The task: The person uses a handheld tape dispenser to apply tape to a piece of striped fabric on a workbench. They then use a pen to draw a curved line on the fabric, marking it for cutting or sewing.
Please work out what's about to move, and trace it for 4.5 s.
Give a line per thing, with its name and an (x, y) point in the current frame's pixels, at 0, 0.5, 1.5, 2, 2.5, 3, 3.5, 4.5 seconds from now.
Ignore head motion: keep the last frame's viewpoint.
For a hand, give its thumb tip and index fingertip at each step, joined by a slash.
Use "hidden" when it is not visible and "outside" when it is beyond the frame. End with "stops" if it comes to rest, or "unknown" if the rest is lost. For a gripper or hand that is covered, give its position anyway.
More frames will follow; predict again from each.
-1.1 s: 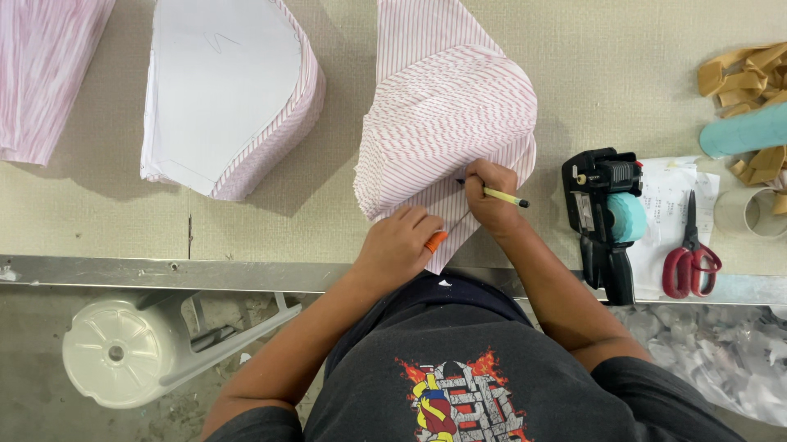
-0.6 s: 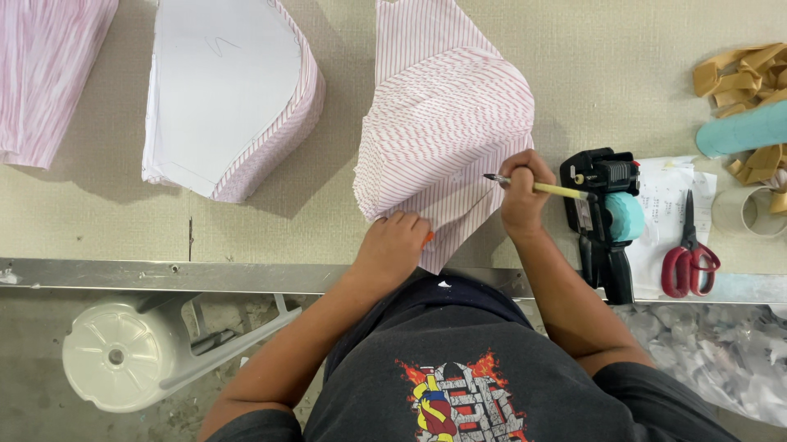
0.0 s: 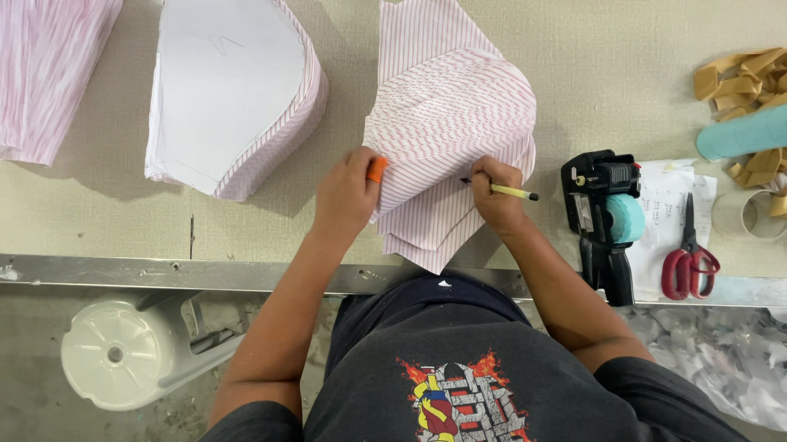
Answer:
yellow pen with black tip: (502, 189) (504, 187) (516, 192) (492, 192) (500, 188) (493, 192) (486, 195) (689, 243)
left hand: (388, 167)/(377, 165) (432, 238)/(418, 230) (392, 170)/(386, 168) (420, 217)/(418, 207) (428, 232)/(420, 230) (390, 166)/(385, 163) (435, 239)/(421, 229) (387, 173)/(389, 163)
right hand: (484, 174)/(473, 181) (485, 172)/(474, 178) (493, 178)/(483, 182) (473, 177)/(462, 182) (480, 175)/(470, 178) (472, 178)/(462, 183) (467, 177)/(459, 182) (689, 207)/(626, 210)

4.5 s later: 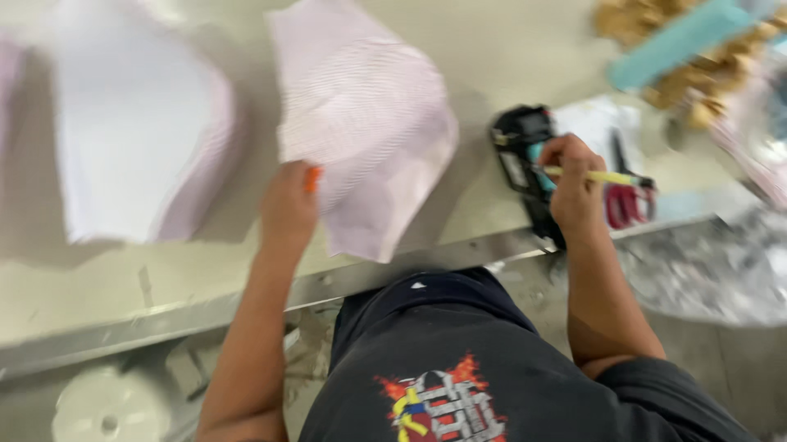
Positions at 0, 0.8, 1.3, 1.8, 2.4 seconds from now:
yellow pen with black tip: (598, 177) (611, 191) (611, 219) (631, 235) (654, 224)
left hand: (313, 178)/(313, 169) (485, 213)/(486, 206) (579, 206)/(584, 186) (543, 229)/(553, 215) (510, 226)/(497, 188)
right hand: (586, 143)/(540, 159) (600, 177)/(608, 168) (578, 207)/(588, 211) (648, 212)/(600, 225) (620, 204)/(615, 202)

